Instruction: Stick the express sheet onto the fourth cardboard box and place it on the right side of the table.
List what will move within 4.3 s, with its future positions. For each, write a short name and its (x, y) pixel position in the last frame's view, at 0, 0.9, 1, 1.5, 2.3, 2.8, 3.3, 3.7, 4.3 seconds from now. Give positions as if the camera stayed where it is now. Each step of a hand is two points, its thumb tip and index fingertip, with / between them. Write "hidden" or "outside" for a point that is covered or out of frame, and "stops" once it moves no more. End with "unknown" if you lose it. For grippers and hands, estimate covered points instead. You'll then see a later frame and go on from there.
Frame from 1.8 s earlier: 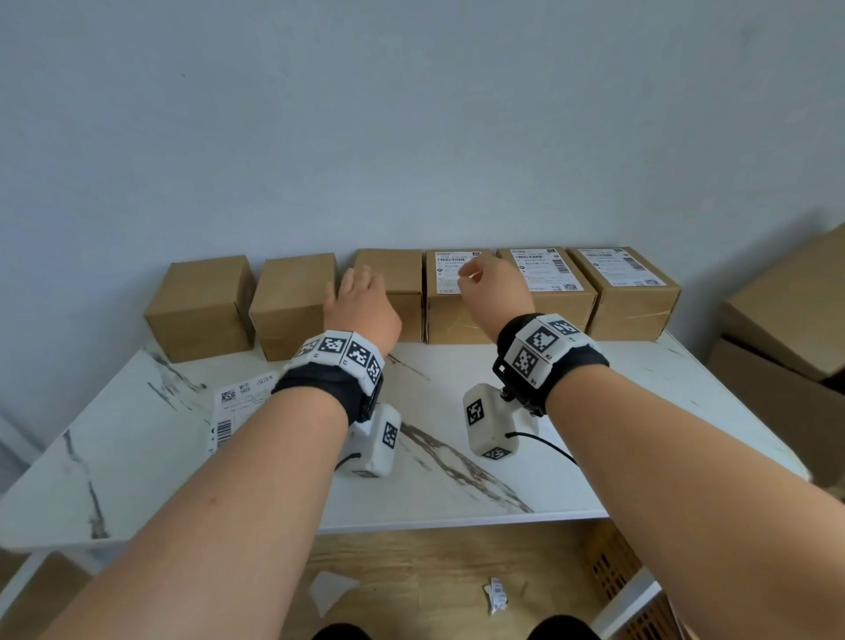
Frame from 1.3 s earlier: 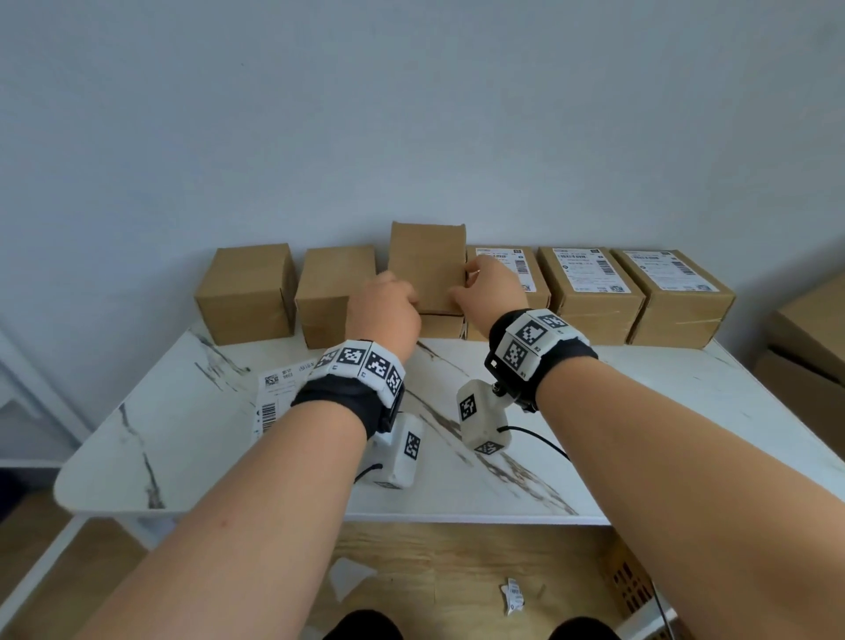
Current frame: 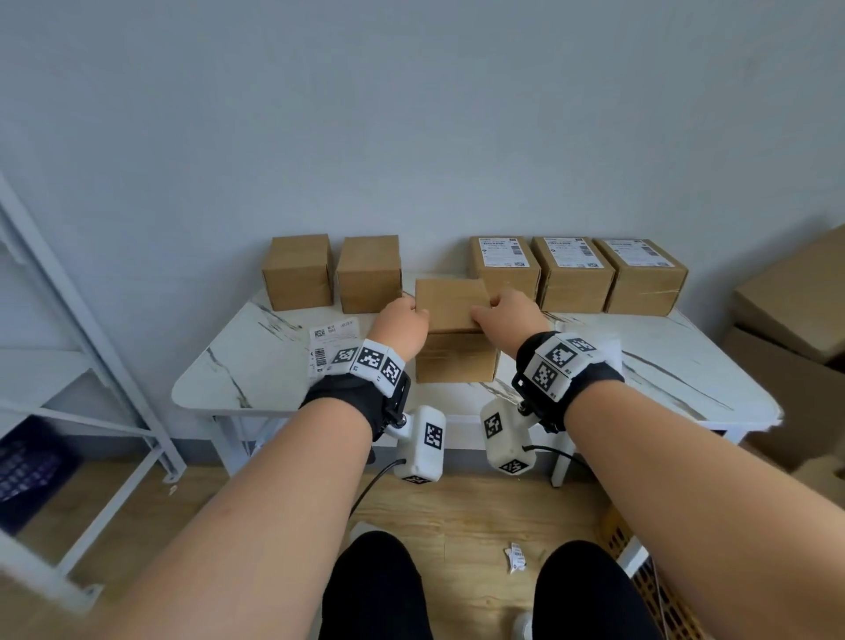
brown cardboard box: (453, 327) (464, 344) stops
white printed express sheet: (334, 344) (338, 346) (340, 347) (342, 341) (333, 325) (408, 306) (455, 267) (468, 286) (466, 299)
left hand: (420, 305)/(416, 303) (307, 361)/(315, 358) (312, 365)/(320, 362) (320, 370)/(325, 359) (293, 332)/(295, 319) (363, 287)/(371, 290) (413, 281)/(415, 277) (433, 293)/(434, 286) (470, 310)/(476, 318)
right hand: (479, 309)/(489, 308) (364, 353)/(366, 364) (364, 360)/(373, 368) (360, 363)/(372, 352) (364, 315)/(355, 322) (436, 258)/(430, 268) (483, 298)/(486, 303) (494, 316)/(494, 326) (493, 326)/(494, 331)

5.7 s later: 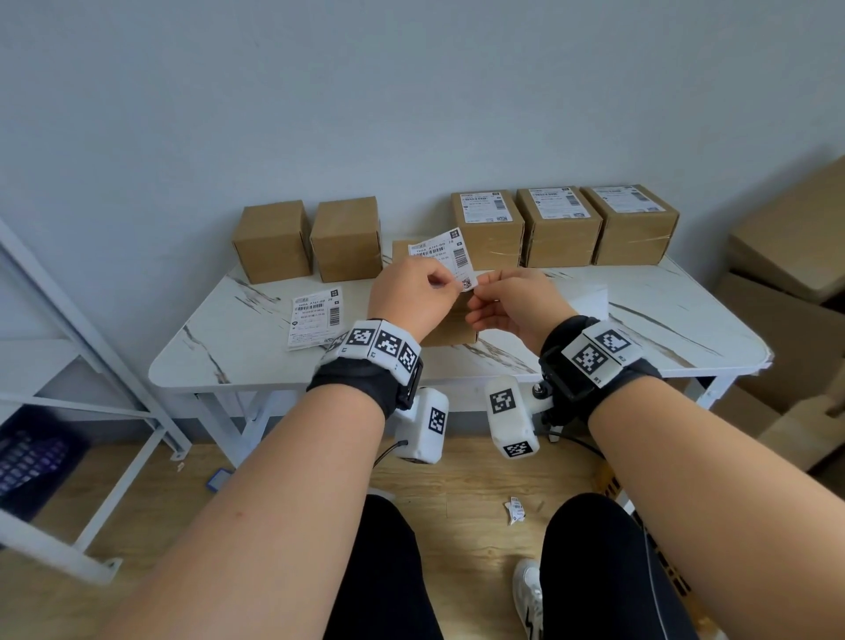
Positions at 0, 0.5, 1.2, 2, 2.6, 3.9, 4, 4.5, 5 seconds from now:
white printed express sheet: (445, 259) (445, 257) (448, 255) (454, 242) (503, 236) (521, 238) (527, 240) (529, 199) (456, 208)
blank white backing paper: hidden hidden hidden (470, 268) (549, 264) (545, 281) stops
left hand: (457, 278)/(457, 284) (472, 279)/(455, 284) (448, 271)/(456, 277) (444, 257)/(445, 261) (460, 223)/(465, 228) (491, 222)/(488, 229) (496, 223)/(492, 229) (513, 242)/(502, 243) (423, 248)/(409, 230)
right hand: (480, 295)/(476, 289) (476, 295)/(474, 289) (479, 293)/(472, 287) (480, 270)/(482, 278) (569, 278)/(571, 279) (552, 232)/(551, 255) (548, 219)/(543, 249) (534, 230)/(535, 238) (476, 245)/(479, 242)

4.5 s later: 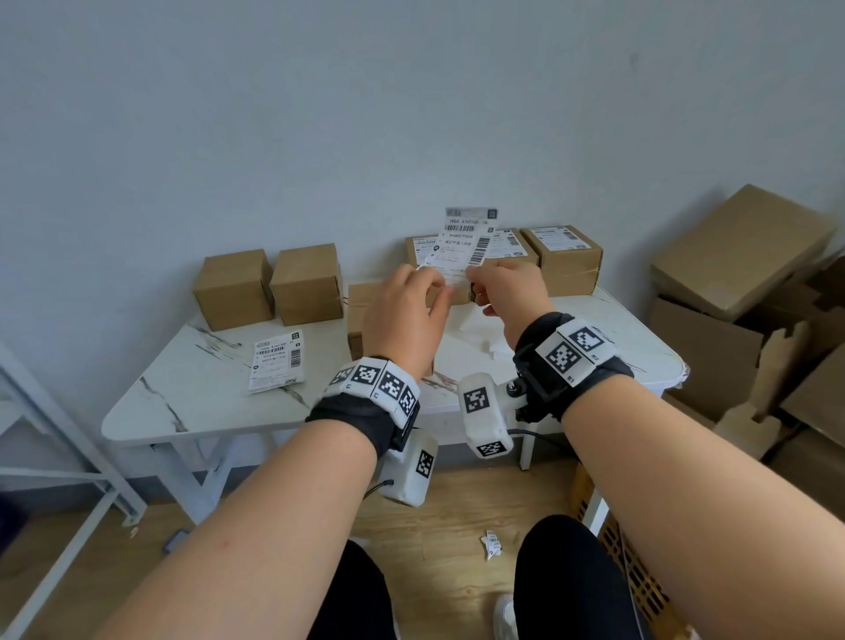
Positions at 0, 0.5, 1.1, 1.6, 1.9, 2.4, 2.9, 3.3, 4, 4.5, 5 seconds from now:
white printed express sheet: (462, 245) (400, 254) (379, 283) (379, 286) (378, 287) (378, 293) (377, 300) stops
left hand: (450, 283)/(442, 284) (374, 291)/(361, 275) (361, 308)/(357, 301) (362, 310)/(360, 299) (362, 313)/(364, 303) (362, 314)/(371, 313) (358, 316)/(369, 312) (358, 319)/(367, 310) (353, 313)/(365, 310) (362, 320)/(382, 306) (374, 301)/(383, 308)
right hand: (470, 271)/(470, 278) (421, 286)/(423, 283) (405, 304)/(415, 281) (404, 309)/(413, 286) (403, 309)/(414, 285) (406, 313)/(413, 291) (398, 314)/(410, 298) (372, 316)/(406, 296) (426, 312)/(409, 305) (411, 309)/(394, 317) (409, 301)/(386, 299)

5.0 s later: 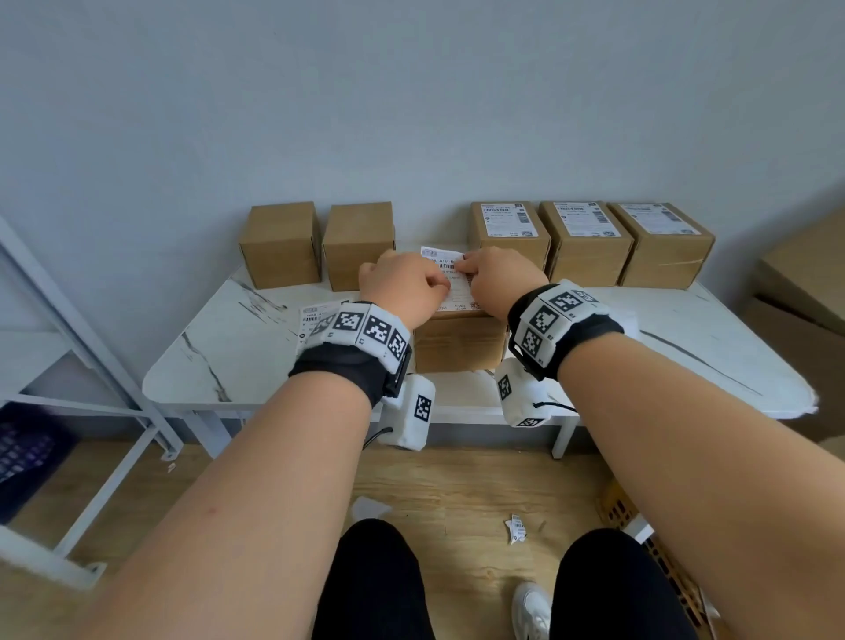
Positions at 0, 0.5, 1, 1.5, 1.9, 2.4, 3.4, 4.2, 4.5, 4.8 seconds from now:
brown cardboard box: (456, 317) (456, 317) (456, 317) (456, 317) (456, 317) (456, 317) (456, 317) (456, 317) (461, 320) (445, 277)
white printed express sheet: (450, 278) (455, 281) (455, 281) (455, 281) (455, 281) (455, 281) (455, 281) (455, 281) (457, 290) (440, 246)
left hand: (444, 277)/(452, 285) (438, 280)/(460, 271) (435, 281)/(430, 249) (435, 279)/(430, 249) (437, 277)/(429, 250) (434, 278)/(433, 251) (416, 273)/(413, 278) (426, 277)/(419, 258) (421, 283)/(410, 281) (410, 253)/(408, 257)
right hand: (482, 281)/(452, 275) (492, 283)/(474, 272) (482, 282)/(447, 253) (479, 283)/(460, 253) (481, 283)/(465, 249) (476, 279)/(457, 253) (500, 295)/(478, 269) (478, 277)/(476, 261) (492, 287)/(503, 283) (472, 255)/(483, 243)

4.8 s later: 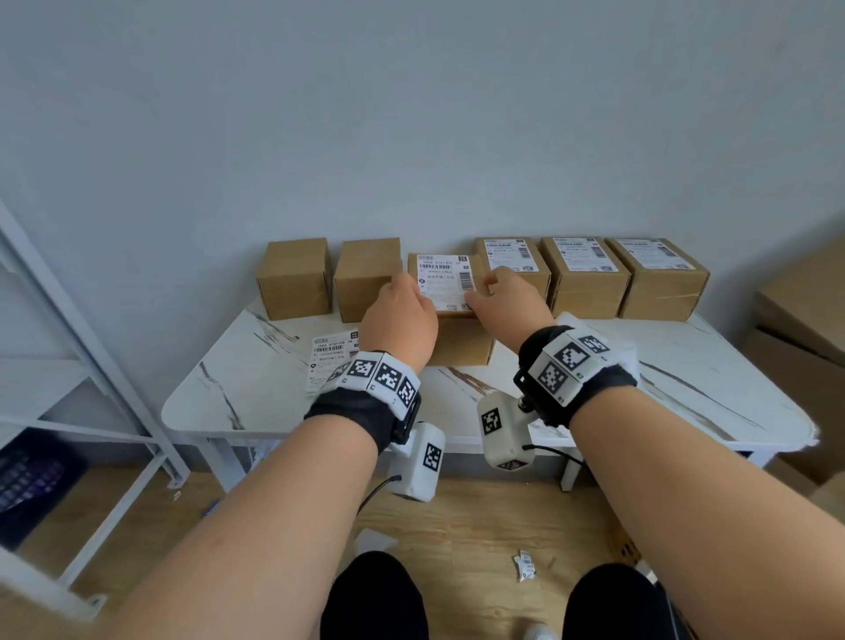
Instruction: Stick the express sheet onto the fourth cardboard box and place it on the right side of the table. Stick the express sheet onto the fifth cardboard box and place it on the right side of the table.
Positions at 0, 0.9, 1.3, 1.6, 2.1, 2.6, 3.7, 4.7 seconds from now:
brown cardboard box: (449, 311) (445, 267) stops
brown cardboard box: (367, 276) (367, 276) (376, 276) (371, 278) (370, 257) (433, 295) (479, 367) (479, 367)
white printed express sheet: (445, 282) (443, 252) stops
left hand: (416, 289)/(414, 293) (379, 264)/(395, 261) (349, 274)/(348, 253) (336, 284)/(334, 274) (337, 260)/(339, 274) (398, 302)/(387, 308) (289, 374)/(303, 350) (302, 386)/(318, 385)
right hand: (475, 290)/(485, 279) (464, 274)/(460, 263) (439, 264)/(434, 248) (402, 275)/(398, 275) (396, 259)/(402, 268) (459, 283)/(480, 277) (379, 333)/(367, 330) (362, 372)/(371, 368)

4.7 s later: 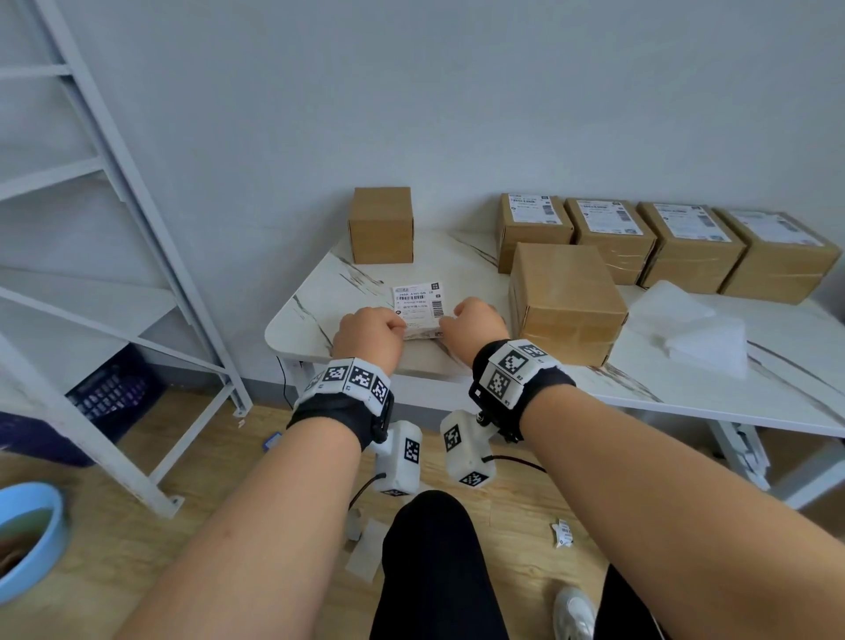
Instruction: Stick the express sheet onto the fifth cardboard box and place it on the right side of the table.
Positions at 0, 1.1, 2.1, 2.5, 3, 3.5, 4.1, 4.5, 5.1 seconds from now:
white printed express sheet: (419, 309) (486, 218) (563, 270) (564, 271) (566, 269) (565, 270) (565, 269) (564, 270) (586, 243)
left hand: (396, 324)/(409, 325) (475, 252)/(464, 230) (598, 296)/(599, 302) (609, 304)/(600, 298) (613, 301)/(602, 308) (612, 291)/(598, 307) (619, 295)/(610, 302) (593, 291)/(597, 306) (592, 264)/(597, 264)
right hand: (452, 318)/(458, 315) (537, 256)/(539, 244) (619, 312)/(615, 315) (624, 312)/(617, 317) (624, 318)/(618, 318) (623, 308)/(616, 309) (616, 306)/(609, 308) (622, 310)/(617, 304) (646, 288)/(645, 293)

